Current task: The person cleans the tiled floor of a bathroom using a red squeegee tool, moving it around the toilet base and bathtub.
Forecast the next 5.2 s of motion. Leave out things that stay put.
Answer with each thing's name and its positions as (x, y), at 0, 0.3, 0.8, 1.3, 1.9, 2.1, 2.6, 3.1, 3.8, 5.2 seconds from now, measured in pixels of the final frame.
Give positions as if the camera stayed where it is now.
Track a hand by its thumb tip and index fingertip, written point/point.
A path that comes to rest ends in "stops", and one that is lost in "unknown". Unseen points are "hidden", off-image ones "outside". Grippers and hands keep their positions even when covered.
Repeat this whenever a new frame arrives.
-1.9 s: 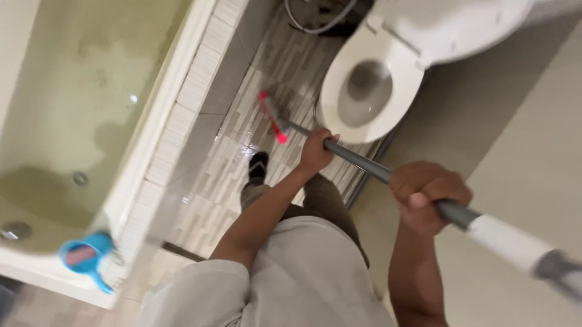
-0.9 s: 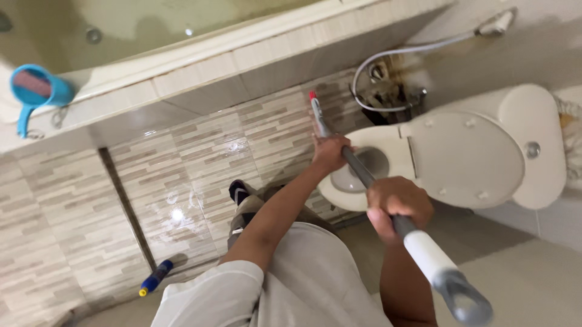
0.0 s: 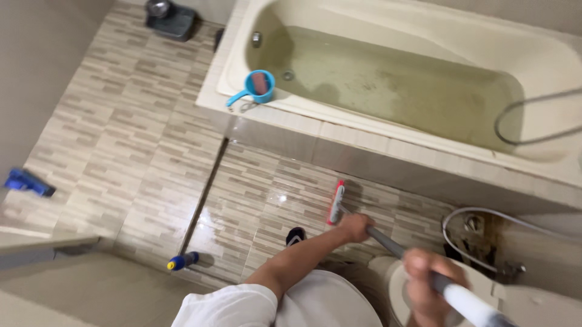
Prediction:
red floor squeegee with long gray handle: (387, 242) (368, 235) (417, 230) (439, 233) (490, 241) (449, 230) (476, 239) (436, 243) (498, 248) (422, 227)
left hand: (367, 234)/(371, 229) (352, 232)/(347, 228) (389, 225)/(387, 219) (402, 229)/(401, 225) (437, 234)/(436, 231) (410, 228)/(408, 224) (436, 235)/(435, 231) (393, 236)/(393, 232) (443, 241)/(441, 238) (379, 220)/(379, 215)
right hand: (422, 262)/(419, 275) (439, 259)/(434, 267) (468, 239)/(466, 247) (538, 246)/(529, 248) outside (546, 240)/(539, 248) (551, 240)/(548, 262) (519, 245)/(514, 259) outside (513, 233)/(505, 251)

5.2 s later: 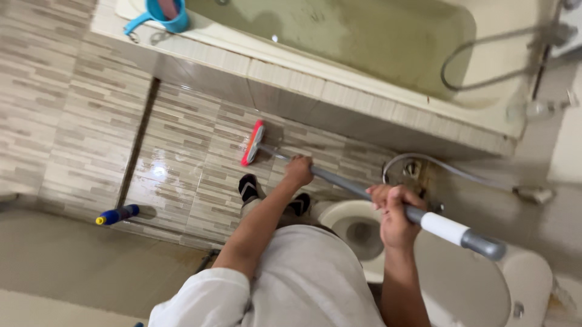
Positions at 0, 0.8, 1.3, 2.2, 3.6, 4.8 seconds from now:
red floor squeegee with long gray handle: (336, 181) (328, 200) (331, 217) (403, 215) (378, 208) (408, 208)
left hand: (310, 171)/(311, 167) (325, 191)/(320, 186) (338, 206)/(335, 200) (379, 201)/(376, 197) (342, 193)/(342, 187) (380, 196)/(379, 189)
right hand: (392, 191)/(385, 208) (363, 222)/(357, 232) (325, 254)/(326, 259) (464, 255)/(460, 258) (459, 233)/(448, 246) (472, 231)/(464, 243)

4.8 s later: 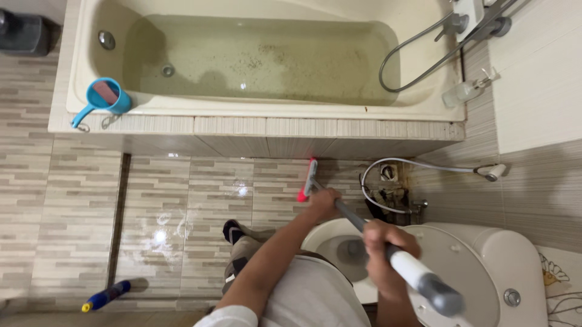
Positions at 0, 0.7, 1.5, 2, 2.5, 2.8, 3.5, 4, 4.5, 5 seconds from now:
red floor squeegee with long gray handle: (351, 216) (342, 226) (320, 228) (313, 262) (292, 270) (288, 295) (324, 262) (323, 259) (358, 258) (314, 238)
left hand: (340, 208)/(338, 202) (320, 220)/(319, 215) (307, 217)/(303, 213) (309, 238)/(305, 235) (300, 246)/(294, 245) (302, 260)/(296, 259) (327, 238)/(321, 236) (309, 239)/(301, 241) (351, 232)/(343, 232) (310, 228)/(308, 225)
right hand: (374, 230)/(375, 243) (391, 228)/(389, 248) (353, 239)/(352, 259) (331, 324)/outside (284, 306)/outside outside (323, 300)/(332, 320) (366, 282)/(371, 300) (380, 306)/(389, 318) (327, 261)/(333, 275)

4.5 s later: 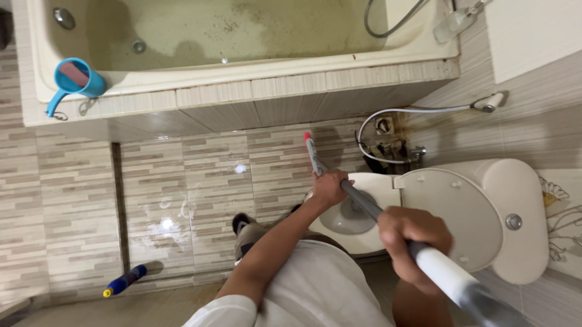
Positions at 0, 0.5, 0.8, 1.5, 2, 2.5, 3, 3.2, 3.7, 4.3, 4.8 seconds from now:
red floor squeegee with long gray handle: (362, 201) (316, 189) (302, 220) (275, 272) (256, 302) outside (239, 299) (225, 320) (230, 276) (227, 293) (257, 267)
left hand: (353, 183)/(345, 184) (312, 185)/(309, 183) (313, 206)/(304, 205) (280, 240)/(283, 238) (264, 263)/(265, 261) (259, 297)/(263, 292) (245, 267)/(246, 264) (238, 283)/(246, 283) (246, 246)/(245, 244) (241, 265)/(244, 265) (268, 232)/(271, 229)
right hand: (387, 229)/(397, 240) (329, 196)/(337, 210) (296, 253)/(305, 258) outside outside outside outside outside outside outside outside

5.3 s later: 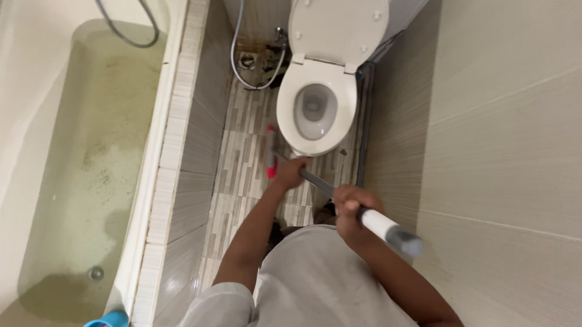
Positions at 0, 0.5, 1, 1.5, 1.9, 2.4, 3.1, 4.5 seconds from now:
red floor squeegee with long gray handle: (318, 183) (362, 209) (341, 212) (345, 224) (330, 217) (366, 226) (387, 227) (380, 208)
left hand: (305, 173)/(305, 168) (336, 202)/(338, 193) (319, 205)/(321, 196) (339, 211)/(340, 206) (314, 207)/(313, 200) (354, 215)/(357, 211) (367, 208)/(363, 204) (366, 196)/(354, 199)
right hand: (355, 211)/(352, 208) (435, 228)/(424, 225) (395, 224)/(395, 229) (360, 247)/(367, 248) (382, 231)/(382, 240) (396, 240)/(400, 251) (458, 261)/(461, 265) (434, 220)/(437, 229)

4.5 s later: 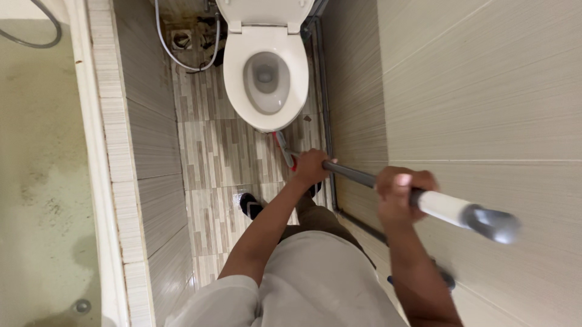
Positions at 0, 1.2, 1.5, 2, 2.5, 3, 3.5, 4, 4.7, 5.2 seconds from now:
red floor squeegee with long gray handle: (351, 174) (324, 186) (299, 191) (265, 195) (236, 181) (214, 129) (202, 51) (214, 79) (205, 98) (200, 66)
left hand: (336, 163)/(325, 168) (310, 181)/(311, 173) (286, 184)/(284, 181) (263, 184)/(262, 177) (240, 156)/(238, 158) (220, 144)/(215, 140) (208, 87)/(208, 94) (222, 121)/(213, 118) (218, 140)/(212, 141) (212, 99)/(204, 100)
right hand: (404, 179)/(407, 186) (352, 196)/(357, 206) (328, 206)/(334, 213) (284, 206)/(286, 207) (222, 239)/(235, 230) (186, 78)/(196, 89) outside outside/(198, 6) (167, 2)/(175, 8) outside

